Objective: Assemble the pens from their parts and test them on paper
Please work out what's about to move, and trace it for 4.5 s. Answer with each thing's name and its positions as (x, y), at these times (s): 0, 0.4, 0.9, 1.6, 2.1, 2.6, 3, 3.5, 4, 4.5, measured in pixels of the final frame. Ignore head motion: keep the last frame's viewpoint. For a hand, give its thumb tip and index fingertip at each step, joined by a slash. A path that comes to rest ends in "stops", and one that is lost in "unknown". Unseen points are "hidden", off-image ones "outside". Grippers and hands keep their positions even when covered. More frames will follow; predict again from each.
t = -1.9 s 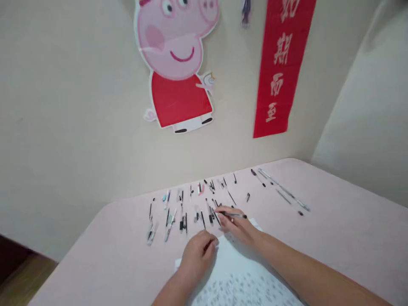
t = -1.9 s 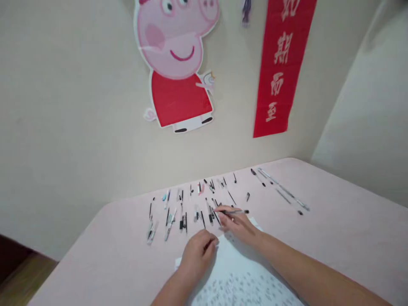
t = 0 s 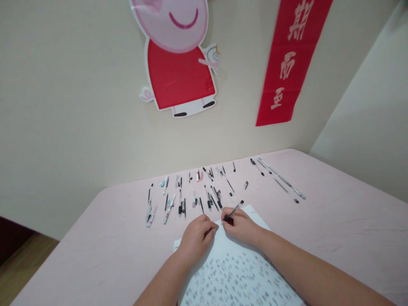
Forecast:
clear pen with black grip: (234, 211) (234, 212) (234, 211) (236, 209) (248, 209) (245, 202) (245, 201) (236, 224) (235, 233) (243, 209)
pen cap with black clip: (246, 184) (246, 184) (246, 184) (246, 184) (246, 184) (247, 183) (250, 181) (239, 191) (226, 203) (210, 218)
left hand: (213, 230)/(220, 230) (213, 230)/(220, 230) (213, 229)/(220, 230) (213, 229)/(220, 230) (212, 229)/(219, 230) (212, 229)/(219, 230) (212, 229)/(219, 230) (207, 226)/(213, 208) (209, 225)/(216, 221) (211, 221)/(214, 220)
right hand: (225, 222)/(223, 224) (225, 221)/(222, 224) (226, 222)/(224, 224) (225, 217)/(222, 218) (236, 195)/(230, 193) (245, 194)/(240, 186) (246, 191)/(240, 185) (226, 212)/(220, 206) (217, 222)/(212, 216) (225, 206)/(221, 209)

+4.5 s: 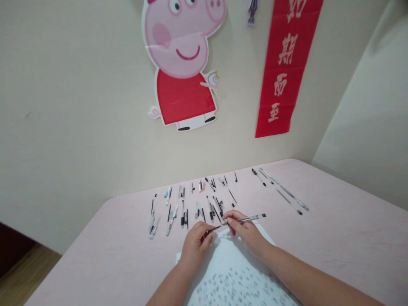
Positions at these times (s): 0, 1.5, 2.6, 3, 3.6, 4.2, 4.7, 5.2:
clear pen with black grip: (245, 220) (234, 223) (233, 224) (234, 224) (221, 217) (222, 204) (260, 192) (259, 188)
pen cap with black clip: (212, 229) (214, 234) (212, 234) (213, 234) (202, 222) (205, 196) (251, 180) (250, 177)
left hand: (213, 233)/(217, 232) (216, 235)/(219, 237) (214, 236)/(218, 240) (215, 236)/(218, 239) (205, 222)/(205, 222) (200, 218)/(193, 210) (210, 227)/(209, 224) (214, 235)/(217, 237)
right hand: (227, 217)/(223, 220) (228, 216)/(215, 227) (224, 218)/(211, 228) (225, 218)/(212, 227) (230, 211)/(231, 214) (234, 212)/(231, 213) (260, 192)/(262, 200) (260, 191)/(263, 196)

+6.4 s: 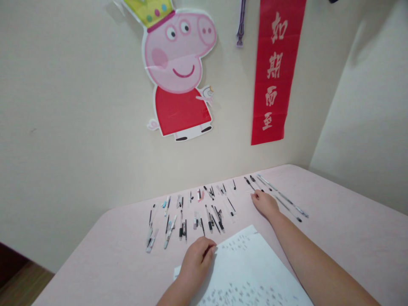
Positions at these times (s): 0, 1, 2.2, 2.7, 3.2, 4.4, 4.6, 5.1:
translucent pen barrel: hidden hidden (199, 231) (195, 239) (195, 240) (193, 237) (190, 234) (184, 231)
black ink refill: (234, 183) (234, 183) (234, 183) (234, 183) (234, 183) (241, 190) (233, 185) (210, 218)
left hand: (213, 248)/(217, 251) (213, 248)/(218, 251) (208, 236)/(206, 227) (206, 235)/(207, 237) (207, 236)/(208, 238) (206, 235)/(204, 234) (202, 231)/(200, 229) (192, 226)/(191, 225)
right hand: (253, 194)/(255, 200) (234, 195)/(237, 194) (209, 231)/(213, 232) (227, 201)/(223, 200) (235, 201)/(235, 195) (246, 199)/(246, 201) (242, 196)/(241, 200) (228, 216)/(229, 217)

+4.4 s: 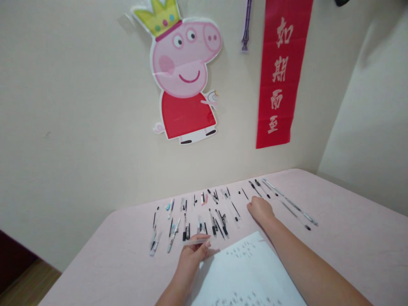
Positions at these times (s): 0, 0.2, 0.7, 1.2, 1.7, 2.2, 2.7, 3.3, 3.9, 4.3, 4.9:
translucent pen barrel: (196, 242) (193, 239) (188, 235) (188, 236) (190, 235) (194, 237) stops
black ink refill: (245, 195) (237, 189) (215, 222) (216, 225) (213, 229) (205, 235) (198, 239) hidden hidden hidden hidden
small black pen end plug: (239, 192) (239, 192) (239, 192) (239, 192) (239, 192) (239, 192) (239, 192) (239, 192) hidden hidden (236, 216)
left hand: (210, 241)/(208, 239) (206, 236)/(204, 234) (196, 230)/(195, 229) (196, 230)/(195, 230) (201, 233)/(199, 230) (205, 237)/(205, 233) (208, 240)/(208, 235) stops
right hand: (251, 204)/(251, 206) (247, 201)/(246, 205) (233, 222)/(234, 223) (233, 223)/(234, 223) (230, 225)/(231, 225) (222, 233)/(223, 232) (218, 242)/(220, 239) (233, 203)/(231, 204) (237, 198)/(233, 192) (241, 205)/(235, 204) (239, 217)/(235, 216)

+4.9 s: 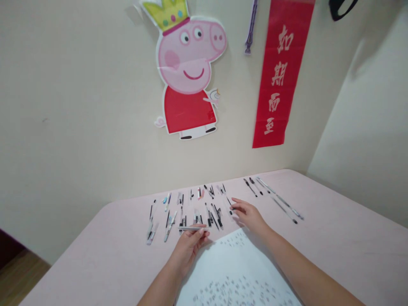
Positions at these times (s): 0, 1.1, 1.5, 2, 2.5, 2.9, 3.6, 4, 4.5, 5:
small black pen end plug: (231, 209) (215, 228) stops
right hand: (233, 210)/(230, 209) (213, 230)/(214, 229) (213, 231)/(214, 229) (212, 232)/(214, 231) (213, 231)/(214, 233) (215, 227)/(217, 238) (214, 232)/(218, 239) (214, 232)/(219, 240) (215, 233)/(215, 233) (217, 233)/(215, 236)

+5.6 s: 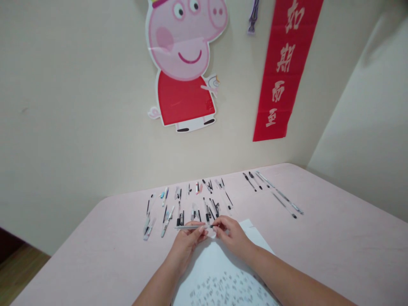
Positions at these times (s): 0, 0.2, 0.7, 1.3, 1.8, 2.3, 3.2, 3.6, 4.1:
right hand: (215, 228)/(213, 230) (214, 227)/(214, 233) (212, 225)/(215, 235) (213, 230)/(213, 231) (213, 225)/(217, 239) (211, 229)/(214, 230) (215, 222)/(217, 237) stops

